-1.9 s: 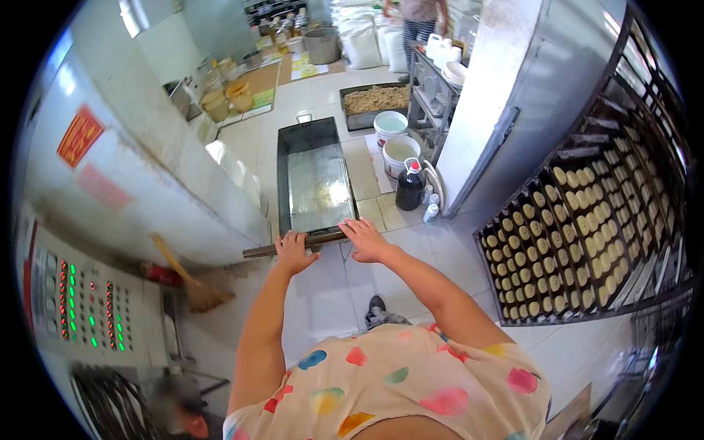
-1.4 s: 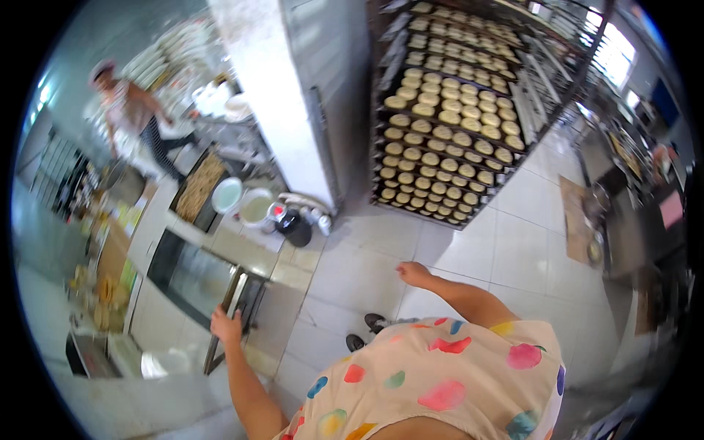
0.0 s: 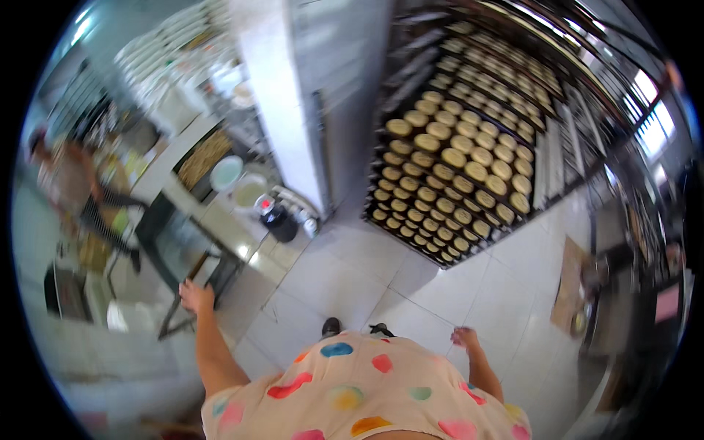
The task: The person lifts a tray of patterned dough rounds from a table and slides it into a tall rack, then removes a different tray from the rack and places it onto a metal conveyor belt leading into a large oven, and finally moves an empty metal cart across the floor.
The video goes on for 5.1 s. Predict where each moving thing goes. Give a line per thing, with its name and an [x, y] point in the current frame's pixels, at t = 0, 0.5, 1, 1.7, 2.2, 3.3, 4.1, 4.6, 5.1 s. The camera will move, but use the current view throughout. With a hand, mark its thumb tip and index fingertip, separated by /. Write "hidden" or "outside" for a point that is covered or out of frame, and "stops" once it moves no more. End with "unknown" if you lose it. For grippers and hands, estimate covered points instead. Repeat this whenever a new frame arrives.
empty metal cart: [185, 255] hidden hidden outside stops
black tray of patterned dough rounds: [550, 49] [550, 49] [550, 49] [550, 49] [520, 32] [482, 257] [423, 430] [423, 420] [422, 432]
left hand: [209, 287]/[187, 280] [311, 194]/[314, 188] [422, 207]/[426, 202] [443, 18]/[439, 26] outside [345, 106]/[389, 121] [539, 264]/[538, 311] [537, 271]/[531, 315] [552, 252]/[554, 293]
right hand: [455, 330]/[454, 331] [416, 284]/[415, 279] [433, 363]/[431, 357] [595, 133]/[584, 129] [607, 89]/[597, 87] [506, 399]/[519, 375] outside outside outside

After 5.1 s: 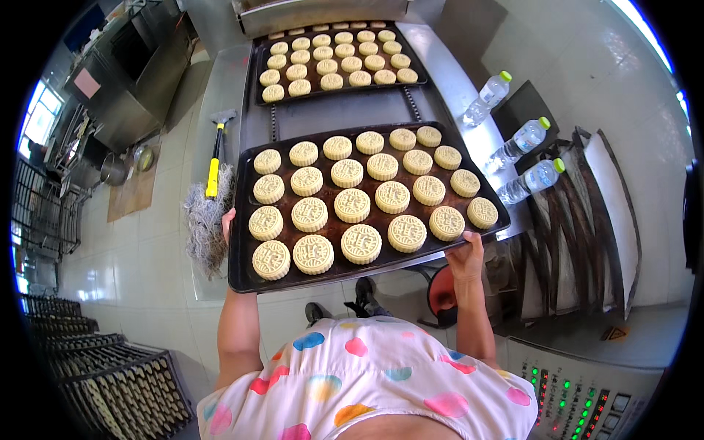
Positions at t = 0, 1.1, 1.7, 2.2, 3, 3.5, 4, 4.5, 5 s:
black tray of patterned dough rounds: [365, 200] [353, 125] [332, 127] [314, 149] stops
left hand: [235, 208]/[256, 192] [242, 185]/[257, 187] [260, 177]/[264, 177] [205, 294]/[213, 283] outside outside outside [214, 434]/[219, 428] [190, 377]/[191, 372]
right hand: [467, 233]/[457, 224] [439, 172]/[426, 162] [428, 166]/[413, 165] [255, 255]/[244, 254] [184, 390]/[186, 389] outside outside outside outside

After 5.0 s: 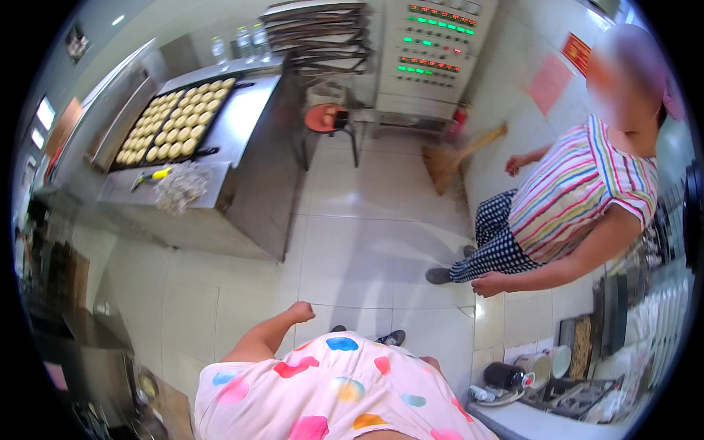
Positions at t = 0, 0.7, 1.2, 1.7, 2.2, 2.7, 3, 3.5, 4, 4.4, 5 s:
left hand: [313, 317]/[309, 317] [359, 288]/[375, 278] [556, 427]/[594, 417] outside outside unknown
right hand: [419, 361]/[418, 360] [433, 342]/[431, 341] [429, 360]/[429, 358] [423, 366]/[423, 367] [427, 363]/[427, 363] [424, 382]/[423, 382] [408, 400]/[406, 401] [454, 399]/[451, 399] [445, 426]/[442, 427] [435, 419]/[430, 418] [396, 413]/[397, 410]

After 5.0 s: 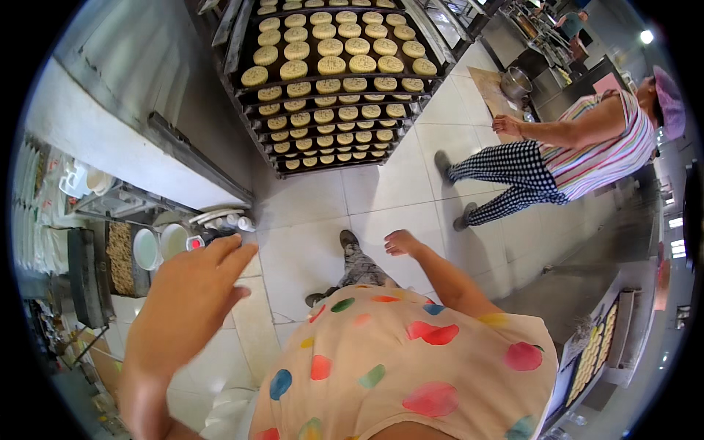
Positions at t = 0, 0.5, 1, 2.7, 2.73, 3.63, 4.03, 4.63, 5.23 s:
black tray of patterned dough rounds: [330, 48] [330, 48] [352, 20] [462, 308] [470, 319] [557, 423] [571, 413] [571, 408] [573, 403]
left hand: [240, 297]/[249, 253] [268, 107]/[267, 111] [270, 86]/[269, 85] [298, 213]/[308, 218] [313, 217]/[321, 220] [567, 344]/[556, 347] [582, 358]/[568, 358] [570, 361]/[559, 354] [571, 357]/[561, 349]
right hand: [387, 240]/[384, 241] [410, 92]/[405, 91] [412, 80]/[410, 81] [491, 319]/[474, 325] [494, 328]/[476, 332] outside outside [538, 431]/[530, 431] [542, 428]/[534, 426]

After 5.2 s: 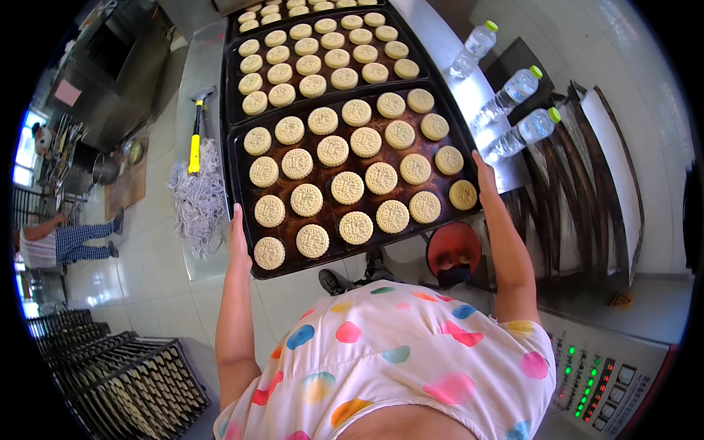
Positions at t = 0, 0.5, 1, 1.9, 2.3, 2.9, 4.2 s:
black tray of patterned dough rounds: [352, 172] [354, 168] [354, 166] [350, 167] [345, 170] [340, 168] [321, 167]
left hand: [237, 207]/[245, 209] [257, 265]/[250, 261] [276, 268]/[282, 266] [269, 269]/[274, 268] [268, 269]/[273, 271] [265, 267]/[269, 271] [265, 262]/[269, 266]
right hand: [474, 153]/[470, 160] [467, 162]/[472, 157] [417, 219]/[420, 187] [414, 217]/[422, 196] [400, 210]/[408, 190] [354, 191]/[360, 166] [268, 174]/[272, 151]

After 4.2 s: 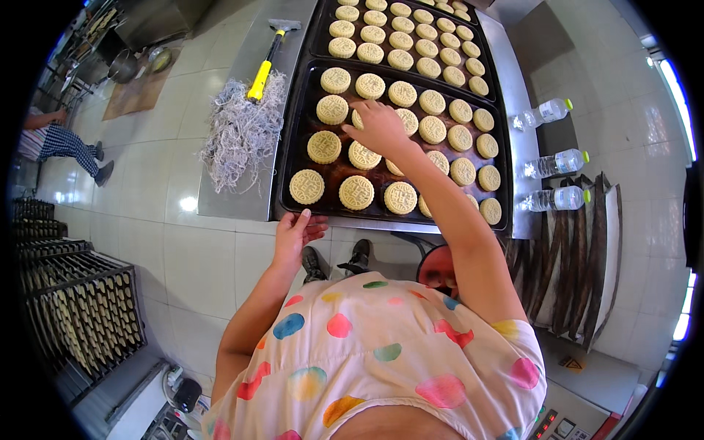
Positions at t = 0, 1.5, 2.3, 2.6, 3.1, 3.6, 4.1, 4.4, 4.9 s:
black tray of patterned dough rounds: [401, 145] [413, 143] [413, 140] [417, 133] [416, 132] [418, 131] [418, 127] stops
left hand: [308, 211]/[308, 217] [301, 201]/[301, 207] [302, 199]/[302, 204] [304, 190]/[305, 195] [305, 185]/[305, 191] [305, 181]/[302, 187] [307, 178]/[306, 184] [306, 177]/[307, 183] [308, 174]/[311, 179]
right hand: [349, 129]/[360, 110] [468, 223]/[454, 226] [475, 213]/[465, 221] [476, 207]/[466, 215] [476, 201]/[464, 209] [476, 197]/[462, 205] [476, 194]/[463, 202] stops

